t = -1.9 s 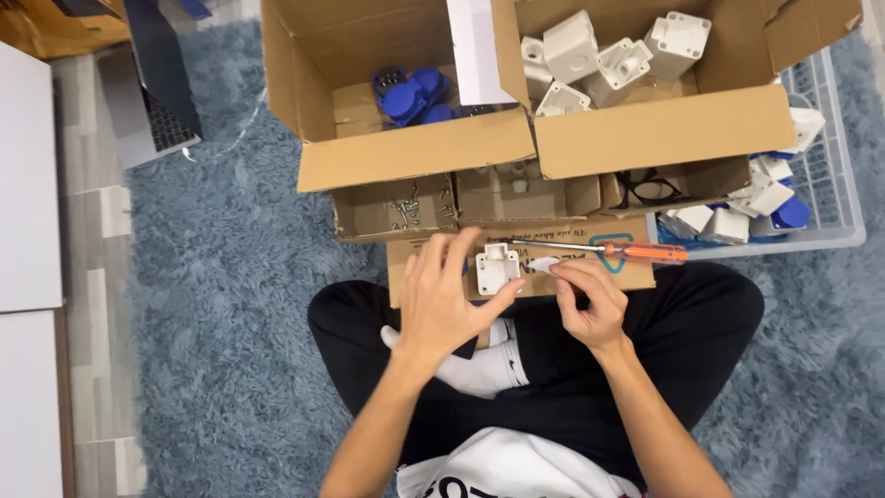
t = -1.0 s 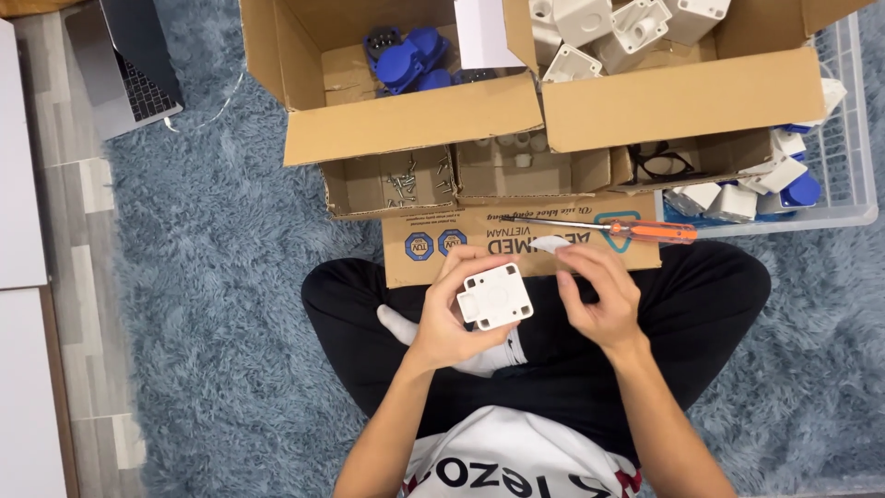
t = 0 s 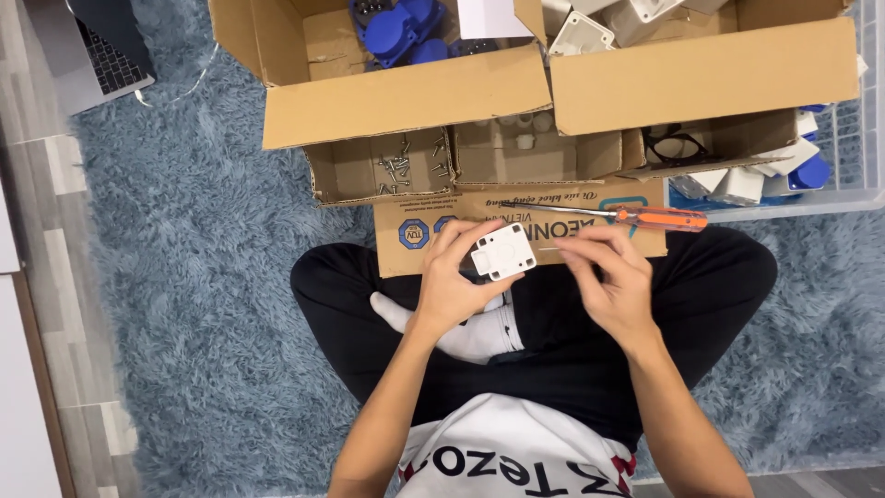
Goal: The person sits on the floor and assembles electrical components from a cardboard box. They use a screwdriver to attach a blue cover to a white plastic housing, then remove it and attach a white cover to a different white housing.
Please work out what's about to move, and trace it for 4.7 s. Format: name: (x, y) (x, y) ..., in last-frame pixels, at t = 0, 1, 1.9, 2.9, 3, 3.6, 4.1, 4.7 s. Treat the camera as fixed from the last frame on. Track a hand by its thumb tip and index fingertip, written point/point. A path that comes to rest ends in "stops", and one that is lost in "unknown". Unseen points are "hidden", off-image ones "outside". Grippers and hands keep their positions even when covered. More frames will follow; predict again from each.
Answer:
small white tool: (552, 242) hidden hidden hidden hidden hidden hidden (542, 258)
left hand: (517, 270)/(499, 217) (517, 275)/(499, 216) (515, 274)/(500, 218) (514, 274)/(499, 220) (514, 274)/(499, 220) (514, 275)/(500, 218) (515, 265)/(496, 221) (512, 262)/(484, 230)
right hand: (564, 247)/(558, 240) (530, 250)/(518, 247) (528, 248)/(517, 246) (525, 251)/(514, 247) stops

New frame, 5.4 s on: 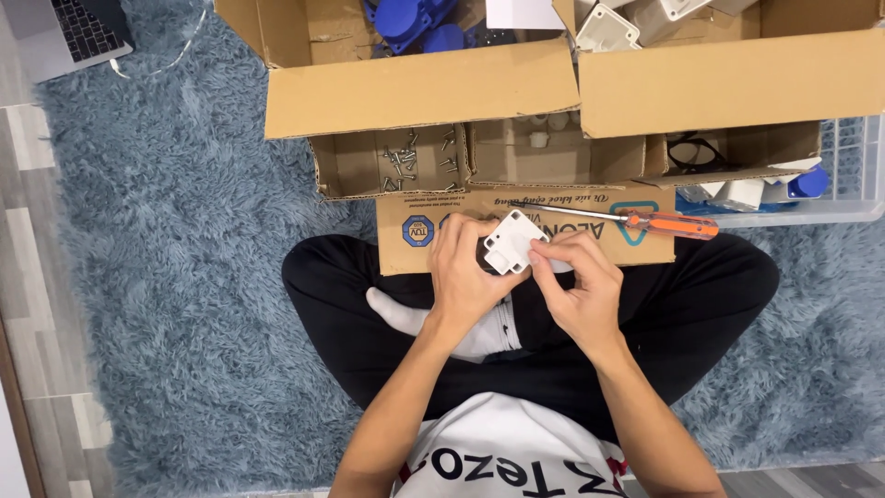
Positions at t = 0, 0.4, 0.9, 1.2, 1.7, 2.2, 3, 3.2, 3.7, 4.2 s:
right hand: (532, 250)/(534, 245) (533, 251)/(534, 243) (535, 251)/(534, 245) (544, 249)/(541, 237) (519, 228)/(509, 222) (515, 226)/(507, 222) stops

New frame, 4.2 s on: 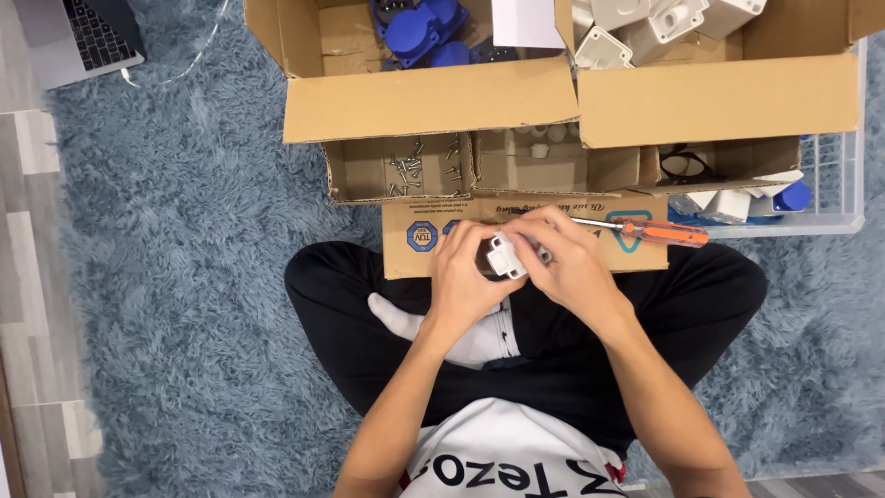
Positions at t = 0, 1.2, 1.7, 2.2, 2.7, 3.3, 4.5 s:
small white tool: hidden (567, 233) (583, 242) (578, 245) hidden hidden hidden
left hand: (527, 272)/(499, 238) (528, 273)/(505, 231) (518, 280)/(503, 237) (513, 276)/(515, 227) (519, 271)/(516, 225) (520, 274)/(508, 224) (524, 274)/(507, 223)
right hand: (511, 233)/(505, 231) (555, 227)/(550, 219) (574, 241)/(575, 227) (570, 244)/(577, 223) (535, 251)/(533, 239) (505, 237)/(500, 227) (502, 237)/(494, 232)

